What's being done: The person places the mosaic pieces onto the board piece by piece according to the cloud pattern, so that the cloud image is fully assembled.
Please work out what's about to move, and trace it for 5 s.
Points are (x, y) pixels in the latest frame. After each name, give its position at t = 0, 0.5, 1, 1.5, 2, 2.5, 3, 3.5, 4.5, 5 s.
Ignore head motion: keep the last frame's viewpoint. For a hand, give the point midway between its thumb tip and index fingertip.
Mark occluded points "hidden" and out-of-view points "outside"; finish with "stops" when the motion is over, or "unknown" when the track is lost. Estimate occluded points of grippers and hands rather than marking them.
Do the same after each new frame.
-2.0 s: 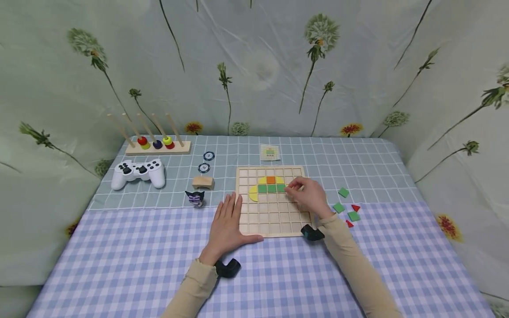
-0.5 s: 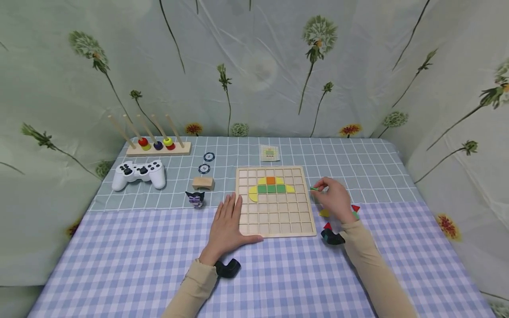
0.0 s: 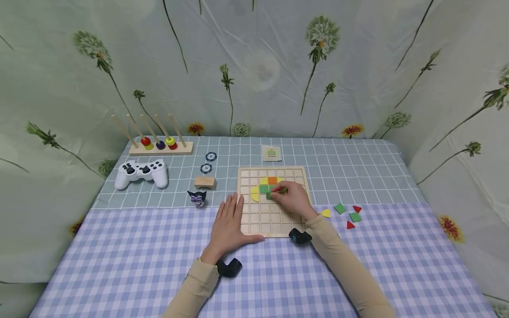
green square tile: (340, 208) (340, 208) (340, 208) (340, 208) (339, 207) (337, 207) (303, 196) (273, 198) stops
right hand: (269, 195) (262, 197) (288, 193) (333, 198) (341, 210) (337, 209) (303, 200) (272, 197) (324, 203) (353, 218)

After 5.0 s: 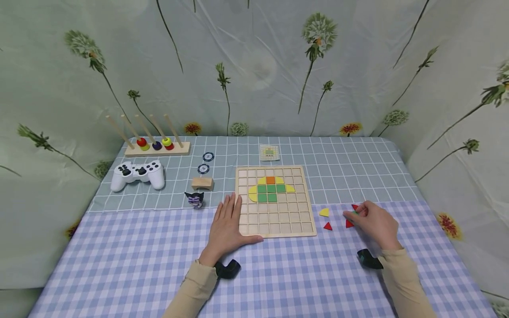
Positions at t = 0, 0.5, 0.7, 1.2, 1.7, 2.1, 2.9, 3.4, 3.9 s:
green square tile: (354, 215) (352, 214) (347, 212) (312, 198) (282, 197) stops
right hand: (351, 217) (350, 219) (346, 216) (311, 202) (280, 200) (281, 198) (298, 194) (324, 204) (324, 215)

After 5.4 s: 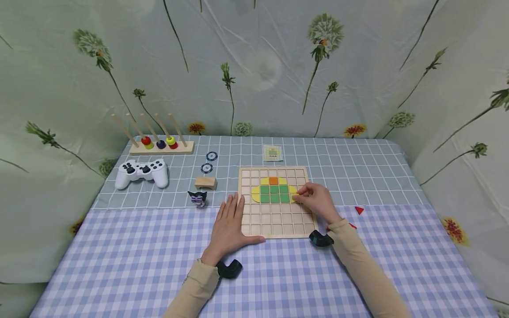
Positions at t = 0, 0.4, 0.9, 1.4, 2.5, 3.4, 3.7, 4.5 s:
red triangle tile: (360, 210) (360, 210) (360, 210) hidden (328, 204) (266, 209) stops
right hand: (294, 198) (294, 196) (310, 194) (353, 203) (326, 207) (263, 209) (263, 209) (305, 208)

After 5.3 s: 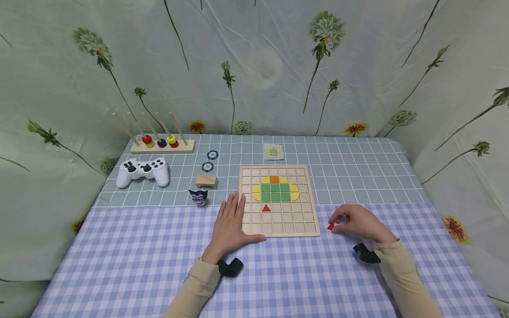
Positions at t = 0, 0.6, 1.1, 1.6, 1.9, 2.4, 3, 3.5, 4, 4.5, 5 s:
red triangle tile: (331, 226) (332, 224) (307, 212) (279, 205) (276, 208) stops
red triangle tile: (353, 226) (353, 226) (353, 226) (353, 226) (353, 226) (353, 226) (353, 226) (353, 226) (353, 224) (345, 223) (314, 210)
right hand: (330, 229) (330, 227) (308, 217) (277, 207) (272, 207) (274, 209) (323, 203) (348, 219) (350, 228) (343, 225) (314, 213)

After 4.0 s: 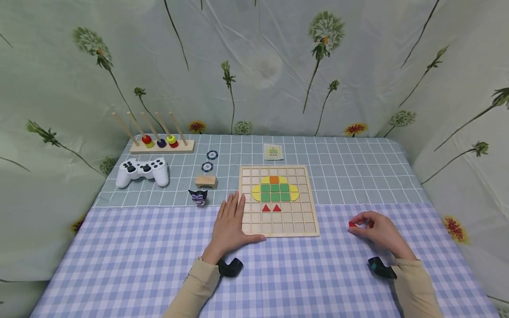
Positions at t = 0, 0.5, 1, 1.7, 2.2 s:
red triangle tile: (352, 224) (345, 223) (314, 210) (287, 207) (286, 209)
right hand: (350, 228) (343, 225) (314, 213) (285, 208) (283, 207)

